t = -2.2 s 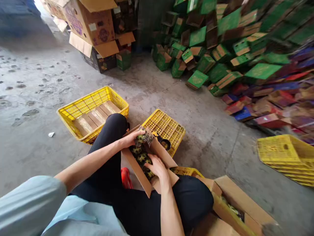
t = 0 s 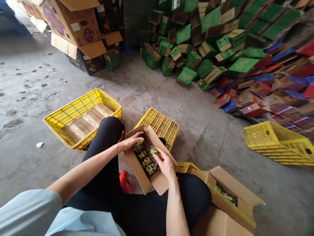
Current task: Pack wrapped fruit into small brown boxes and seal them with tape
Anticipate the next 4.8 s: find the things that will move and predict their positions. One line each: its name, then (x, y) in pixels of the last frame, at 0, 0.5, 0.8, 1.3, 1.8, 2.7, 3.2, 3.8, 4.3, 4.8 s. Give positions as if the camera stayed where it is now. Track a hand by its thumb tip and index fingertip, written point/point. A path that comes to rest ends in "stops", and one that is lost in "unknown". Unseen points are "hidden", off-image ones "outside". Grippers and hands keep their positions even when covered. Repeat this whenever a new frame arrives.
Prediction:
left hand: (143, 140)/(145, 134) (140, 147)/(142, 137) (140, 145)/(143, 138) (143, 148)/(146, 142) (143, 136)/(143, 134) (141, 143)/(142, 134) (140, 151)/(145, 145) (153, 163)/(156, 160) (154, 161)/(155, 157) (144, 158)/(147, 152)
right hand: (154, 154)/(154, 147) (155, 162)/(153, 155) (155, 163)/(152, 157) (143, 153)/(147, 144) (146, 149)/(145, 144) (156, 164)/(156, 160) (159, 160)/(157, 157) (157, 166)/(154, 165) (158, 161)/(156, 158) unknown

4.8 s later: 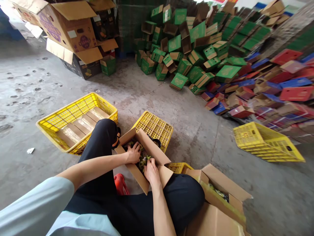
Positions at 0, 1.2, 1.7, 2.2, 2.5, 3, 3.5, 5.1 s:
small brown cardboard box: (142, 159) (143, 154) (145, 149) stops
left hand: (140, 159)/(143, 152) (127, 139)/(126, 128) (127, 137)/(130, 133) (127, 137)/(126, 132) (129, 140)/(130, 137) (131, 144)/(132, 139) stops

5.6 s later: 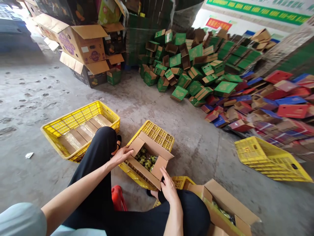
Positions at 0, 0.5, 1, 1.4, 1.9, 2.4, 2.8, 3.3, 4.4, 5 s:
left hand: (134, 151)/(135, 152) (130, 141)/(132, 149) (134, 153)/(134, 151) (134, 150)/(133, 150) (133, 149)/(131, 144) (133, 150)/(133, 143) (133, 150)/(133, 143) (132, 150)/(132, 142) (131, 150)/(136, 143) (133, 150)/(136, 141)
right hand: (163, 182)/(159, 168) (160, 181)/(159, 167) (159, 176)/(160, 167) (160, 174)/(162, 166) (161, 170)/(168, 165) (161, 165)/(173, 157) (174, 163)/(170, 161) (167, 164)/(166, 163) stops

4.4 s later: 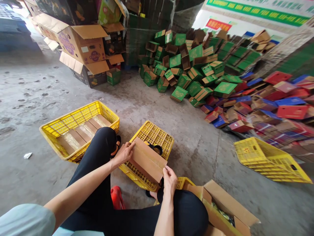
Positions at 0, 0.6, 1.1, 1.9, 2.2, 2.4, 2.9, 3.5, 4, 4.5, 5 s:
left hand: (130, 151)/(135, 143) (132, 151)/(135, 142) (133, 150)/(134, 143) (135, 145)/(134, 140) stops
right hand: (165, 167)/(164, 166) (165, 166)/(165, 164) (163, 166)/(164, 164) (163, 168)/(163, 166) (163, 167)/(163, 166) (162, 166)/(163, 163) (162, 163)/(163, 165) (160, 163)/(164, 165) (159, 163)/(167, 164) (144, 174)/(150, 151) (145, 173)/(149, 152)

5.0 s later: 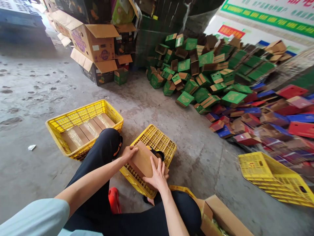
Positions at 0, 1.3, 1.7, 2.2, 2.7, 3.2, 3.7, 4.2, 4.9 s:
yellow tape dispenser: (158, 155) (165, 151) (153, 158) (155, 159) (153, 159) (152, 158) (151, 158) (152, 159) (148, 155)
left hand: (140, 149)/(139, 150) (139, 149)/(139, 149) (139, 149)/(138, 149) (145, 141)/(143, 148) (149, 148)/(145, 149) (147, 145)/(143, 146) (145, 143)/(141, 145) (139, 140)/(134, 141) (132, 139)/(129, 140)
right hand: (145, 180)/(151, 158) (166, 148)/(162, 155) (155, 154)/(154, 158) (156, 158)/(157, 163) (155, 158)/(155, 162) (153, 155)/(154, 160) (151, 154)/(154, 161) (151, 155)/(154, 163) (145, 149)/(149, 157)

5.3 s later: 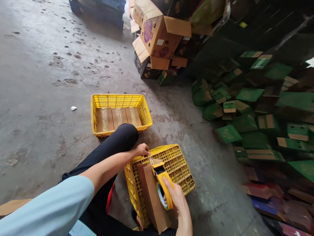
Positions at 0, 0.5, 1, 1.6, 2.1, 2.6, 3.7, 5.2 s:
small brown cardboard box: (155, 195) (155, 195) (156, 196) (158, 199) (159, 203) stops
yellow tape dispenser: (164, 187) (164, 187) (165, 187) (165, 190) (165, 195) (166, 200) hidden (171, 217)
left hand: (151, 156)/(148, 155) (150, 161)/(148, 161) (150, 163)/(152, 156) (152, 180)/(161, 164) (152, 184)/(161, 168) (149, 183)/(154, 165) (149, 188)/(160, 173) (147, 189)/(160, 178)
right hand: (164, 176)/(164, 188) (164, 177)/(165, 189) (164, 177)/(165, 190) (166, 181)/(166, 192) (165, 184)/(166, 196) (166, 189)/(166, 201) unknown

